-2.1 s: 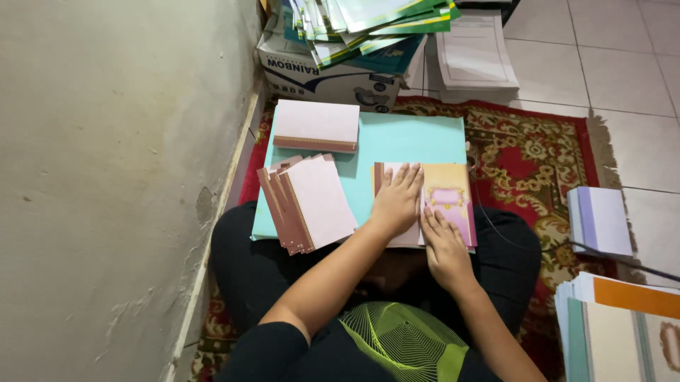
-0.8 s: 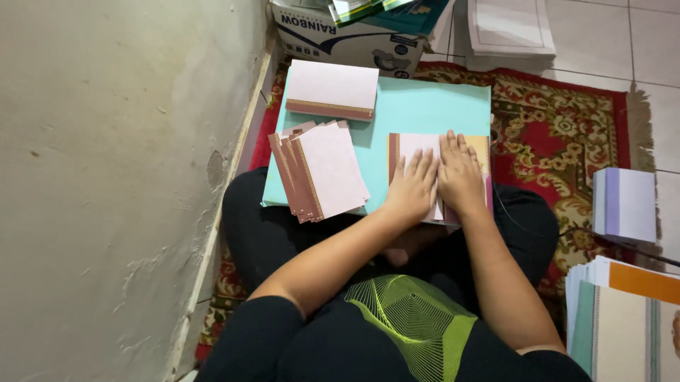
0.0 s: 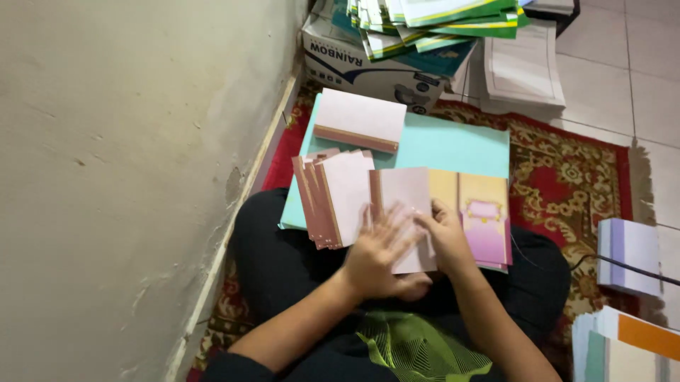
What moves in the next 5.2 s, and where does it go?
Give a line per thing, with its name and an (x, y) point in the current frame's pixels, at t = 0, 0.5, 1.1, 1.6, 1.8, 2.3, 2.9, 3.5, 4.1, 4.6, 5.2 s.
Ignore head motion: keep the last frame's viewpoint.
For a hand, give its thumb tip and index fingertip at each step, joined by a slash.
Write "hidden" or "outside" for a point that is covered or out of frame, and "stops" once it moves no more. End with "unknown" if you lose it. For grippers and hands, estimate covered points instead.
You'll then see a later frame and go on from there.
pink folding invitation card: (403, 212) (315, 207) hidden hidden hidden hidden hidden hidden hidden hidden hidden
small bunch of folded pink cards: (335, 197) (312, 208) (337, 182) (348, 190) (349, 186) (359, 180) (364, 188) (359, 191) stops
left hand: (433, 283)/(425, 231) (311, 185)/(293, 178) (325, 188)/(265, 164) (331, 204)/(317, 176) (328, 196)/(318, 183) (325, 198)/(314, 179) (328, 194)/(321, 179) (331, 196)/(326, 191) (331, 195)/(328, 190) (329, 190)/(326, 188) (324, 189)/(322, 185)
right hand: (410, 213)/(412, 205) (324, 208)/(337, 172) (364, 196)/(364, 185) (358, 200)/(339, 165) (355, 197)/(336, 163) (395, 200)/(430, 139) (391, 195)/(397, 175) (390, 205)/(396, 162) (330, 196)/(328, 185) (336, 191)/(336, 184) (391, 191)/(390, 171)

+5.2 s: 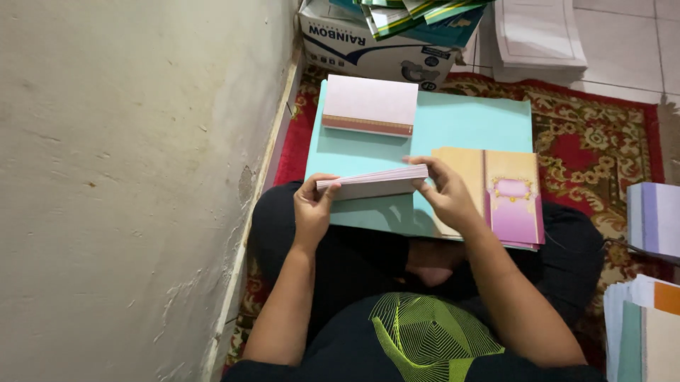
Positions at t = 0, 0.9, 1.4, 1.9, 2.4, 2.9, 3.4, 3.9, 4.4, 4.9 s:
small bunch of folded pink cards: (372, 183) (366, 186) (367, 179) (424, 157) (400, 149) (381, 96) (366, 105) hidden hidden hidden
thick stack of folded pink cards: (370, 105) (370, 105) (370, 105) (370, 105) (370, 105) (370, 105) (352, 97) (347, 114) (358, 144) (362, 149)
left hand: (340, 184)/(337, 180) (349, 193)/(344, 188) (347, 189)/(323, 174) (397, 209)/(392, 199) (371, 185)/(361, 169) (343, 90)/(331, 76) (342, 93)/(324, 101) (337, 151)/(323, 123) (346, 177)/(319, 125) (354, 172)/(332, 133)
right hand: (411, 182)/(409, 161) (379, 186)/(370, 167) (407, 177)/(399, 171) (439, 182)/(434, 182) (425, 181)/(426, 168) (403, 114)/(417, 113) (392, 115)/(399, 107) (393, 145)/(402, 120) (404, 175)/(410, 130) (400, 171)/(404, 137)

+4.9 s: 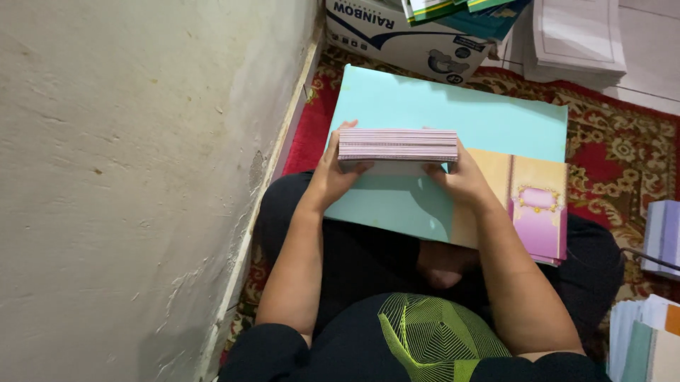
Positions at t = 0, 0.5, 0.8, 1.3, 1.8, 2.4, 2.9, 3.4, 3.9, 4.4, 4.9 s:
thick stack of folded pink cards: (397, 146) (392, 96) (392, 95) (389, 96) (391, 93) (396, 96) stops
pink folding invitation card: (513, 204) (513, 204) (513, 204) (513, 204) (513, 204) (513, 204) (513, 204) (521, 208) (524, 203) (503, 199) (481, 197)
left hand: (375, 165)/(355, 121) (369, 89)/(341, 90) (395, 91)/(388, 63) (393, 96)/(390, 70) (340, 71)/(343, 67) (324, 67)/(335, 61) (482, 216)/(497, 191) (504, 253)/(512, 209) (516, 231)/(526, 199) (501, 196)/(512, 186) (500, 187)/(511, 158)
right hand: (423, 168)/(431, 131) (426, 107)/(426, 106) (418, 104)/(417, 104) (417, 102)/(428, 74) (421, 105)/(435, 74) (436, 103)/(459, 79) (541, 204)/(549, 188) (553, 232)/(576, 213) (562, 228)/(586, 205) (503, 232)/(505, 202) (509, 242)/(506, 207)

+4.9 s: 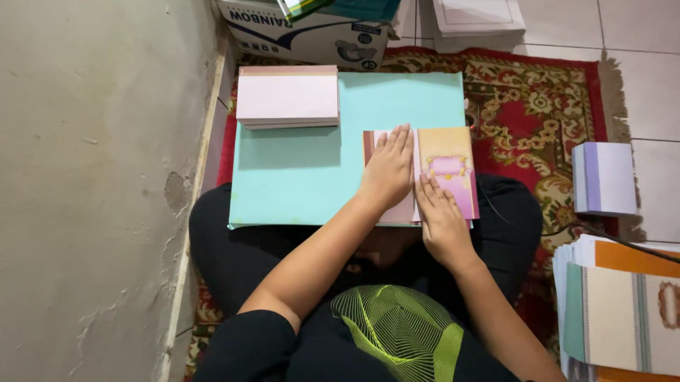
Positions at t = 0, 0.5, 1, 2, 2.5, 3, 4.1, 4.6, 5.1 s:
pink folding invitation card: (390, 177) (388, 180) (391, 179) (308, 187) stops
pink folding invitation card: (446, 171) (446, 171) (446, 171) (446, 171) (429, 170) (404, 177) (389, 181) (392, 179) (389, 186)
left hand: (407, 165)/(412, 135) (407, 166)/(407, 138) (410, 163)/(407, 136) (337, 190)/(353, 164) (417, 186)/(416, 155) (383, 153)/(393, 133) (406, 156)/(406, 129) (408, 156)/(405, 128) (416, 225)/(420, 184)
right hand: (426, 215)/(415, 183) (420, 189)/(415, 157) (417, 156)/(412, 126) (449, 199)/(462, 173) (451, 195)/(468, 166) (405, 209)/(411, 178) (417, 194)/(416, 164) (413, 152)/(411, 123) (424, 203)/(423, 173)

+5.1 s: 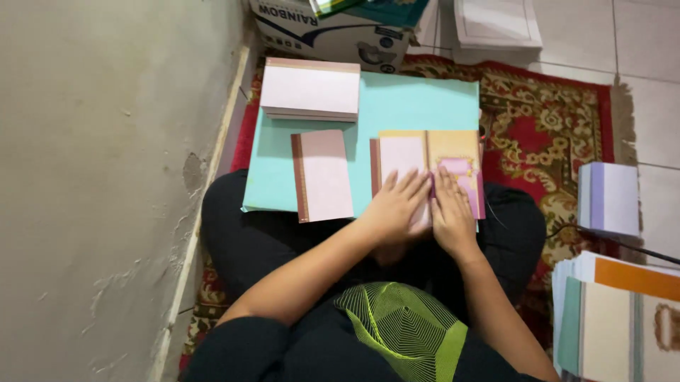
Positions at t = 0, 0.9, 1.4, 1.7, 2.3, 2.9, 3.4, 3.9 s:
pink folding invitation card: (402, 183) (320, 173) stops
pink folding invitation card: (446, 170) (435, 174) (437, 171) (430, 172) (415, 166) (399, 176) stops
left hand: (424, 223)/(432, 183) (426, 192)/(433, 164) (426, 189)/(430, 163) (426, 189)/(430, 163) (419, 190)/(426, 169) (419, 160)/(424, 135) stops
right hand: (434, 203)/(435, 173) (460, 200)/(496, 175) (493, 196)/(496, 177) (479, 195)/(485, 176) (431, 202)/(424, 177) (431, 224)/(423, 193) (426, 174)/(426, 144) (429, 176)/(426, 143)

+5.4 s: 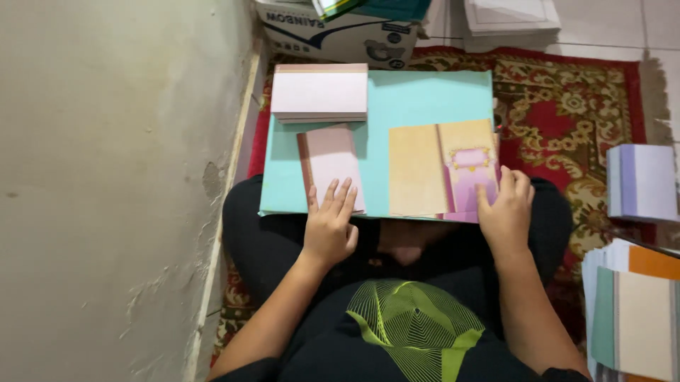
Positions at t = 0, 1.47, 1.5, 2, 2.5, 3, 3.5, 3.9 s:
pink folding invitation card: (444, 169) (408, 175) (407, 176) (410, 174) (410, 174) (411, 175) (356, 176) (329, 168)
left hand: (350, 221)/(356, 188) (432, 162)/(434, 137) (432, 160)/(434, 135) (428, 162)/(428, 133) (428, 160)/(427, 132) (425, 165)/(422, 137) (365, 214)/(385, 192) (400, 201)/(380, 162)
right hand: (479, 188)/(503, 166) (438, 214)/(433, 180) (439, 217)/(433, 183) (435, 151)/(429, 125) (445, 202)/(437, 171) (443, 194)/(436, 164) (445, 186)/(444, 164) (471, 197)/(503, 175)

